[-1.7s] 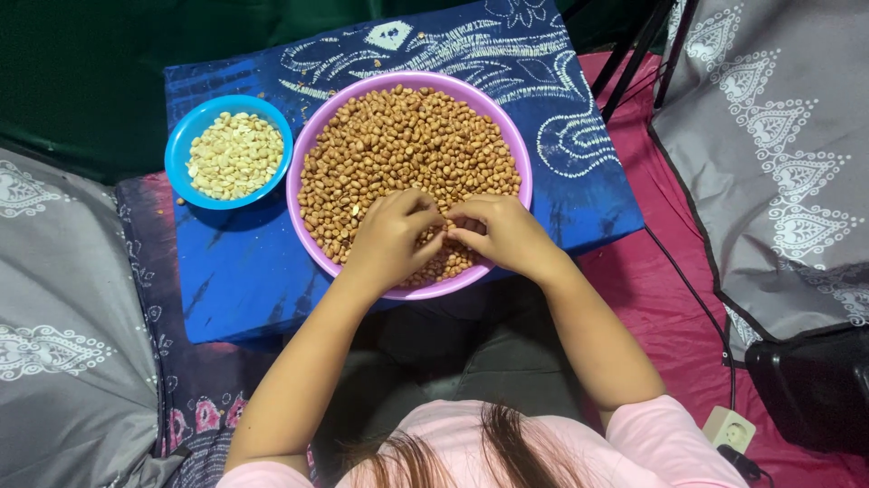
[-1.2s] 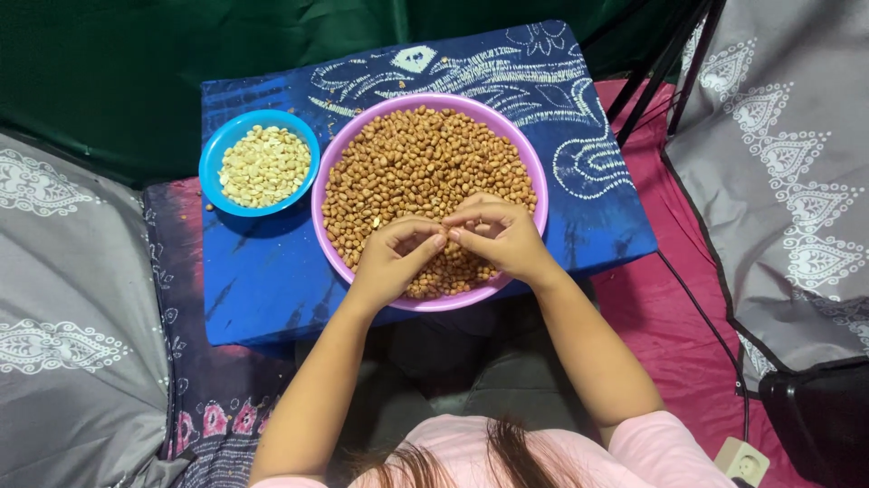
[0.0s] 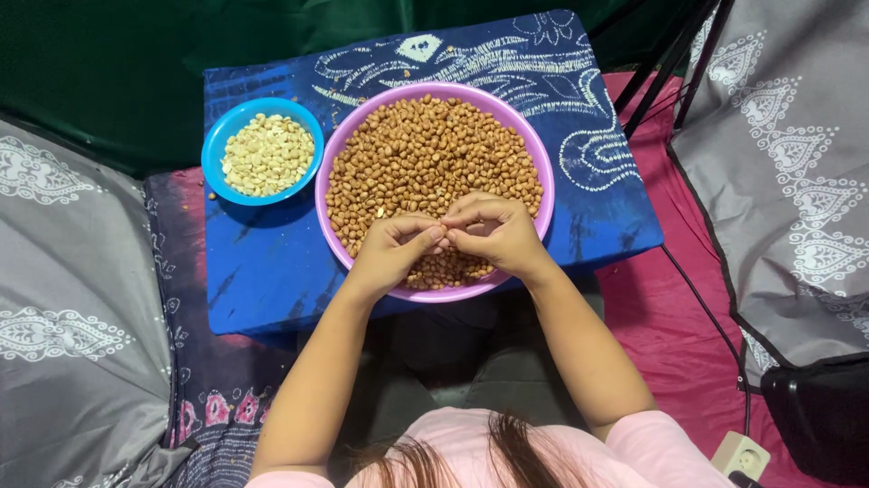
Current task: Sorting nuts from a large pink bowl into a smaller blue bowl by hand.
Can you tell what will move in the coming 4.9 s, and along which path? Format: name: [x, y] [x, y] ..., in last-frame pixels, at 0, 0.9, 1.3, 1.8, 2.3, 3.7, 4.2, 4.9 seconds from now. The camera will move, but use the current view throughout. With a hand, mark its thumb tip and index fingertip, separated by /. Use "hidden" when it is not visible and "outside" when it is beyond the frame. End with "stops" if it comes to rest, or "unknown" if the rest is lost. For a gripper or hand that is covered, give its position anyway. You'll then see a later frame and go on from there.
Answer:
left hand: [439, 229]/[448, 230] [438, 229]/[449, 225] [440, 225]/[447, 223] [438, 226]/[440, 214] [446, 233]/[447, 222] [436, 229]/[439, 213] [439, 231]/[435, 217] [443, 234]/[438, 222]

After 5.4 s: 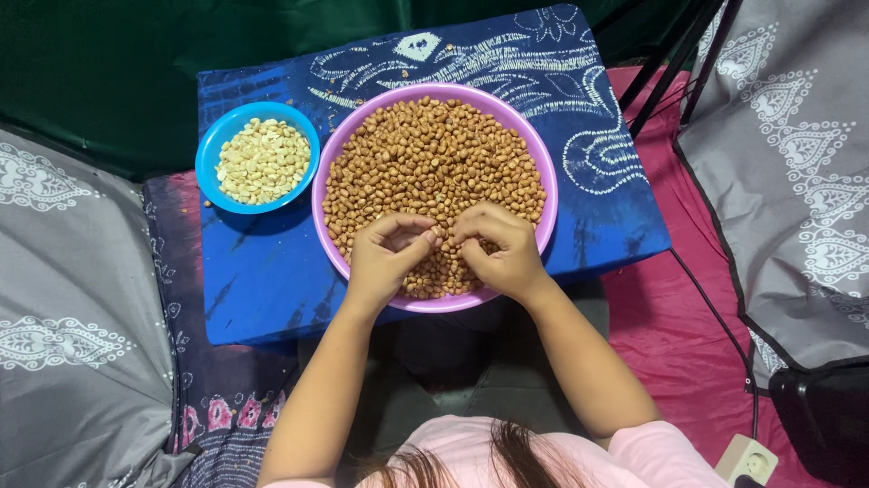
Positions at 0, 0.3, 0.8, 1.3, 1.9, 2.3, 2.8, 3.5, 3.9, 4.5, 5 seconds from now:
left hand: [436, 235]/[433, 220] [438, 235]/[435, 221] [444, 245]/[441, 232] [437, 239]/[436, 223] [438, 239]/[435, 227] [438, 240]/[435, 230] [439, 243]/[437, 229] [435, 243]/[433, 235] [431, 241]/[434, 233] [444, 245]/[443, 227] [448, 246]/[447, 235]
right hand: [460, 232]/[453, 240] [447, 239]/[446, 237] [447, 232]/[447, 238] [453, 236]/[449, 236] [442, 239]/[441, 232] [440, 241]/[439, 238] [442, 241]/[441, 237] [439, 243]/[440, 240] [439, 248]/[442, 245] [447, 238]/[447, 235] [446, 237]/[447, 236]

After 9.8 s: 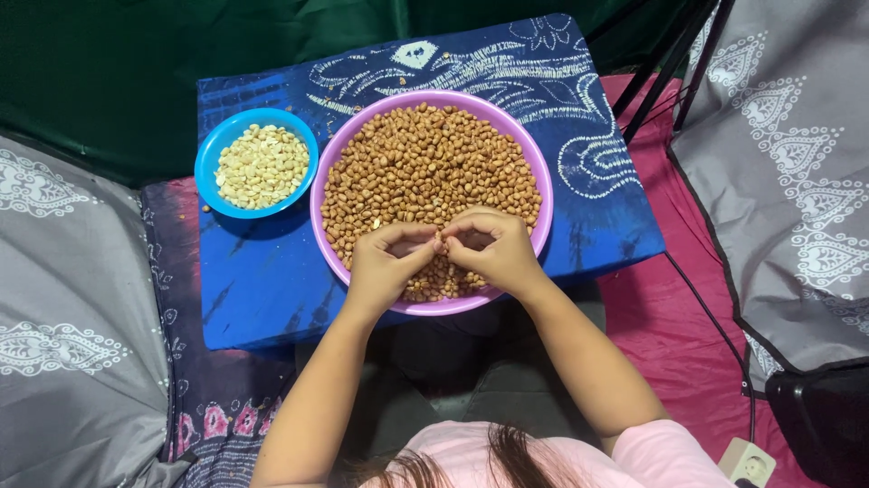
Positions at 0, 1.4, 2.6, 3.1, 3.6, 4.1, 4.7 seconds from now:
left hand: [439, 245]/[436, 225] [439, 245]/[441, 230] [442, 251]/[439, 242] [443, 253]/[439, 243] [441, 253]/[437, 243] [438, 251]/[438, 240] [436, 246]/[432, 231]

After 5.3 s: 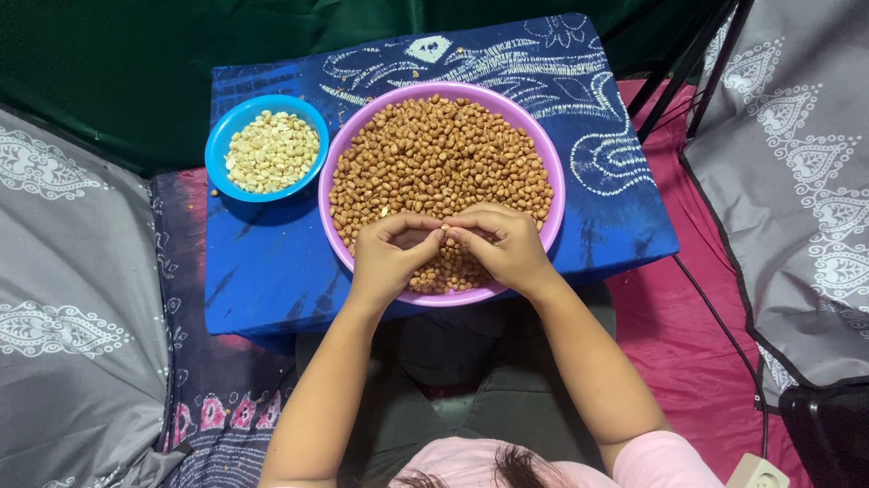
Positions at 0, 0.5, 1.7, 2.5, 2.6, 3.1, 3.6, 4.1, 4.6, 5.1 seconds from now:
right hand: [451, 228]/[446, 220] [447, 233]/[448, 224] [442, 244]/[445, 240] [444, 221]/[442, 212] [443, 222]/[441, 213] [449, 226]/[447, 217] [453, 230]/[453, 222] stops

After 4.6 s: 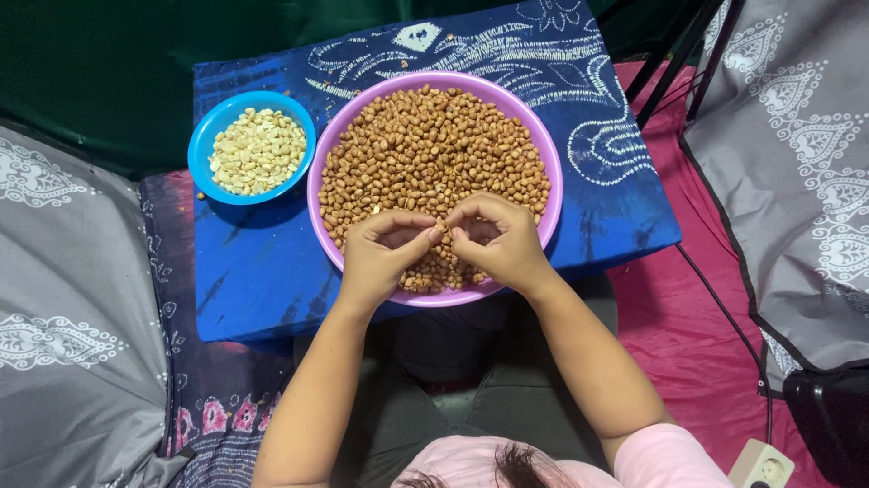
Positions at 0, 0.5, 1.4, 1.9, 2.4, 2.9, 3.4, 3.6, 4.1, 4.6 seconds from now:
left hand: [439, 232]/[434, 217] [439, 234]/[434, 217] [441, 233]/[434, 221] [449, 244]/[441, 230] [435, 237]/[436, 224] [439, 240]/[437, 226] [442, 244]/[439, 233] [443, 245]/[443, 233] [443, 242]/[443, 222] [438, 237]/[434, 215]

